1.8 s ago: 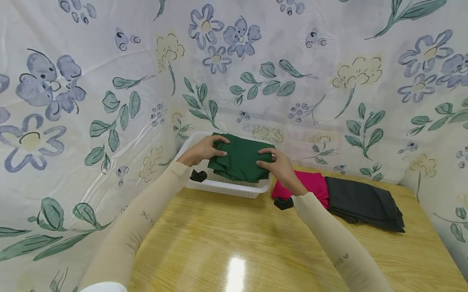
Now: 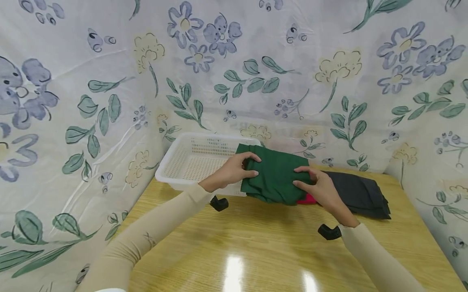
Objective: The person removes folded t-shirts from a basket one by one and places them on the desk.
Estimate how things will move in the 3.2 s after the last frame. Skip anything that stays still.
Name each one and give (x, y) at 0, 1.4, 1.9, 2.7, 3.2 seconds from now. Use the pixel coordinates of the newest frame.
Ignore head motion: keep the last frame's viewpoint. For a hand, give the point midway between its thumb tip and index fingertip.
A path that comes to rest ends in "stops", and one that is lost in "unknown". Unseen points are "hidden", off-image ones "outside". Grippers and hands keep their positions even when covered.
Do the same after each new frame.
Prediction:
folded dark green t-shirt: (273, 174) (307, 204) (314, 216) (316, 225) (316, 224)
left hand: (247, 167) (278, 196) (285, 210) (285, 218) (284, 218)
right hand: (281, 176) (313, 205) (319, 215) (321, 222) (321, 221)

